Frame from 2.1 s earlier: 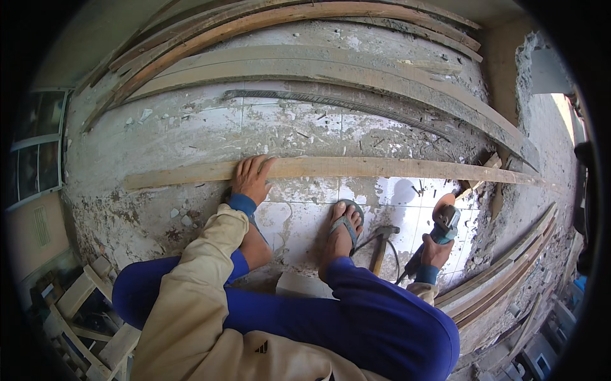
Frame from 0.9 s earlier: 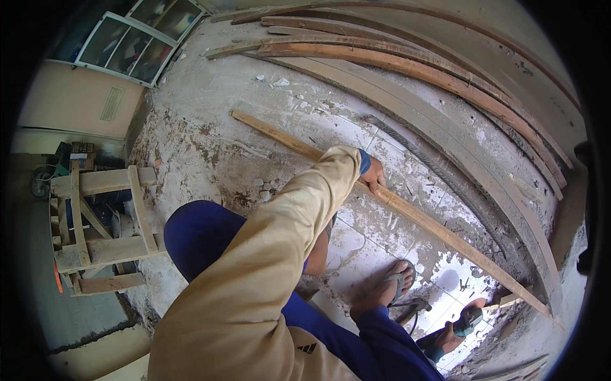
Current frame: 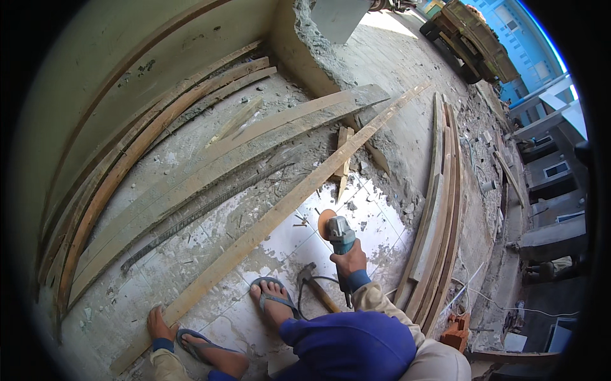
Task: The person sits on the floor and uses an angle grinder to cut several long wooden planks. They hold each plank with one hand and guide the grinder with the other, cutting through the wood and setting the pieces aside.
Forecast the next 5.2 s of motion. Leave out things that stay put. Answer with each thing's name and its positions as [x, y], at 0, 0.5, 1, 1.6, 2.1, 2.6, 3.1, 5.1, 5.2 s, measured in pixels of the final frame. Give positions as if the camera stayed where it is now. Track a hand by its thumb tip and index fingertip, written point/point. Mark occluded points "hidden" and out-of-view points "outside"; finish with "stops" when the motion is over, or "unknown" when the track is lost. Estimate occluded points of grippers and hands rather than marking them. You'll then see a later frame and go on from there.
teal angle grinder: [342, 242] [345, 242] [355, 243] [368, 244] [360, 226] [351, 208] [385, 228] [349, 221] [346, 221]
long pale wooden plank: [265, 226] [274, 218] [250, 226] [173, 240] hidden hidden hidden [188, 306] [185, 310]
left hand: [180, 326]/[162, 304] [272, 242]/[257, 214] [227, 269]/[209, 248] [163, 369]/[97, 342] unknown
right hand: [333, 256]/[349, 246] [335, 254]/[352, 246] [343, 254]/[360, 248] [355, 254]/[372, 249] unknown

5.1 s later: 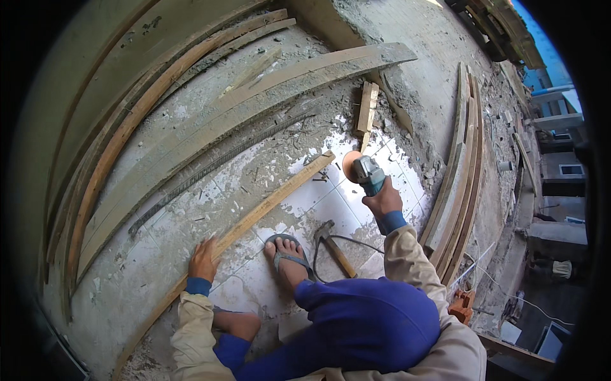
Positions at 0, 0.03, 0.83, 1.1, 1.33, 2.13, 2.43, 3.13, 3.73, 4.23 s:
teal angle grinder: [370, 179] [368, 179] [344, 180] [345, 176] [343, 176] [344, 174] [365, 165] [359, 173] [354, 171] [352, 170]
long pale wooden plank: [199, 267] [196, 270] [189, 280] [189, 279] [189, 278] [189, 277] [195, 279] [209, 294] stops
left hand: [221, 258]/[217, 236] [215, 264]/[211, 241] [210, 265]/[203, 244] [212, 264]/[205, 245] [212, 264]/[206, 245] [212, 265]/[207, 248] [211, 272]/[209, 253] [225, 282]/[217, 265] [232, 287]/[223, 271] [233, 286]/[224, 271]
right hand: [367, 199]/[382, 185] [365, 199]/[379, 183] [352, 199]/[360, 178] [354, 196]/[361, 174] [353, 195]/[359, 174] [355, 193]/[361, 173] [367, 187]/[380, 167] [367, 194]/[375, 173] [360, 187]/[368, 171] [358, 185]/[366, 170]

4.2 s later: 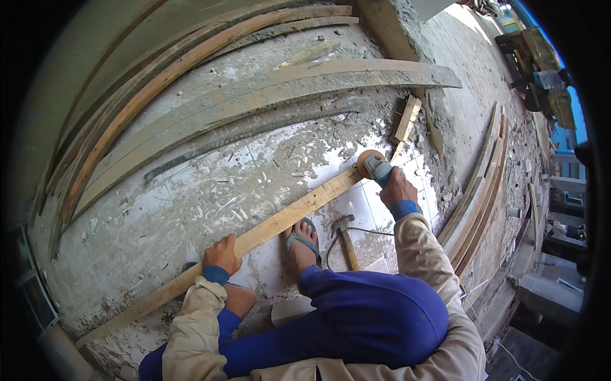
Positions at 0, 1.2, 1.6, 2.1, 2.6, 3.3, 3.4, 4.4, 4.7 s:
teal angle grinder: [381, 172] [380, 173] [385, 178] [390, 181] [386, 182] [374, 175] [373, 176] [365, 189] [364, 187]
long pale wooden plank: [212, 262] [212, 261] [213, 260] [183, 234] [171, 233] [172, 227] [177, 225] [233, 212] [231, 211]
left hand: [237, 257]/[232, 241] [237, 256]/[233, 241] [236, 257]/[232, 241] [207, 229]/[199, 214] [193, 224]/[187, 210] [198, 225]/[185, 203] [199, 225]/[187, 204] [219, 234]/[211, 209] [217, 234]/[211, 209]
right hand: [383, 188]/[394, 176] [388, 187]/[393, 175] [379, 195]/[392, 182] [381, 196]/[397, 188] [378, 199]/[393, 190] [370, 194]/[385, 182] [370, 196]/[385, 182] [365, 207]/[376, 192] [364, 206]/[376, 191]

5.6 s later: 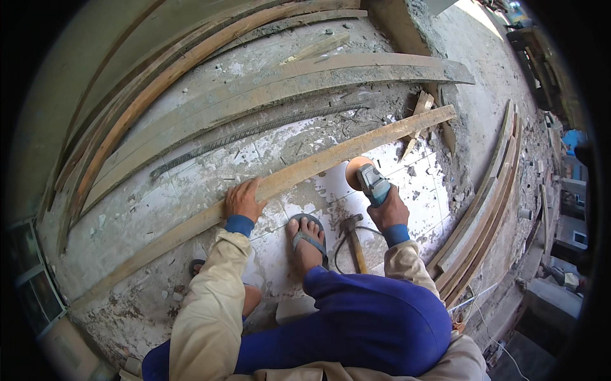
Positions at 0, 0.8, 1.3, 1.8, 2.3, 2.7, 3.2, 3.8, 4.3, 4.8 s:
teal angle grinder: [375, 186] [378, 170] [397, 171] [377, 185] [342, 188] [331, 185] [336, 180] [383, 185] [371, 193] [377, 205]
long pale wooden plank: [258, 191] [263, 187] [260, 189] [263, 183] [258, 183] [260, 181] [261, 180] [300, 167] stops
left hand: [264, 202]/[259, 176] [226, 221]/[222, 197] [228, 218]/[224, 195] [284, 174]/[280, 147] [215, 222]/[208, 198] [224, 213]/[219, 190] [224, 214]/[218, 191] [355, 228]/[356, 232] [348, 228]/[349, 231] [361, 244]/[353, 233]
right hand: [373, 206]/[387, 187] [376, 190]/[390, 176] [392, 189]/[408, 178] [375, 204]/[388, 189] [351, 205]/[357, 186] [342, 201]/[348, 186] [345, 198]/[353, 183] [369, 193]/[383, 187] [355, 195]/[364, 191] [368, 205]/[358, 205]

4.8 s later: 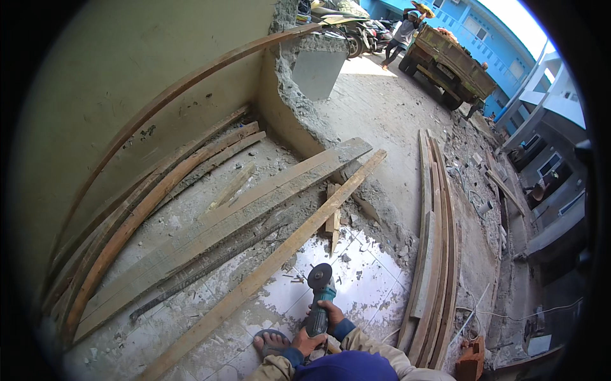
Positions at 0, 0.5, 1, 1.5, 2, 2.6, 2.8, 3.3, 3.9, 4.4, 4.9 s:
teal angle grinder: [321, 301] [329, 301] [336, 295] [333, 289] [337, 295] stops
long pale wooden plank: [254, 282] [254, 282] [254, 282] [254, 282] [254, 282] [184, 342] [189, 341] [278, 291] [373, 291] [368, 278] [349, 265]
left hand: [326, 336]/[318, 330] [261, 352]/[257, 340] outside outside outside [201, 374]/[203, 372] [191, 377]/[193, 372] [139, 370]/[144, 349] [114, 309]/[81, 279] unknown
right hand: [318, 303]/[310, 306] [325, 301]/[317, 304] [331, 313]/[345, 302] [335, 317]/[345, 303] [317, 332]/[314, 315] [235, 321]/[211, 300] [228, 314]/[214, 304] [269, 298]/[262, 288] [394, 303]/[399, 288] [371, 274]/[375, 266] [421, 195]/[431, 182]

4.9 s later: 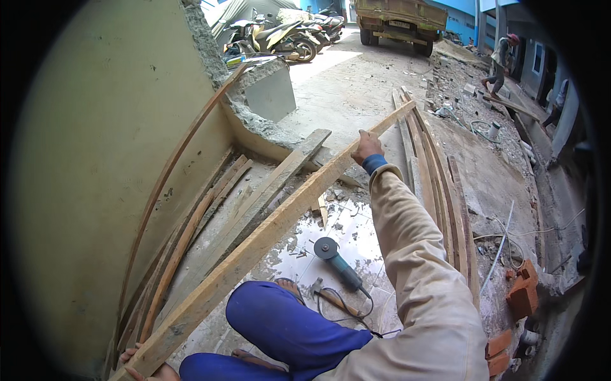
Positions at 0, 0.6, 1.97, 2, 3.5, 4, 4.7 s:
long pale wooden plank: [286, 217] [271, 65] [431, 176] [431, 176] [431, 176] [431, 176] hidden
long reddish-brown wooden plank: [158, 184] [158, 184] [158, 184] [158, 184] [153, 198] [145, 218] [227, 322]
right hand: [354, 148]/[360, 133] [196, 70]/[187, 18] [401, 253]/[404, 251] [388, 248]/[390, 244] [217, 262]/[216, 249] [214, 259]/[213, 248] [278, 255]/[269, 245]

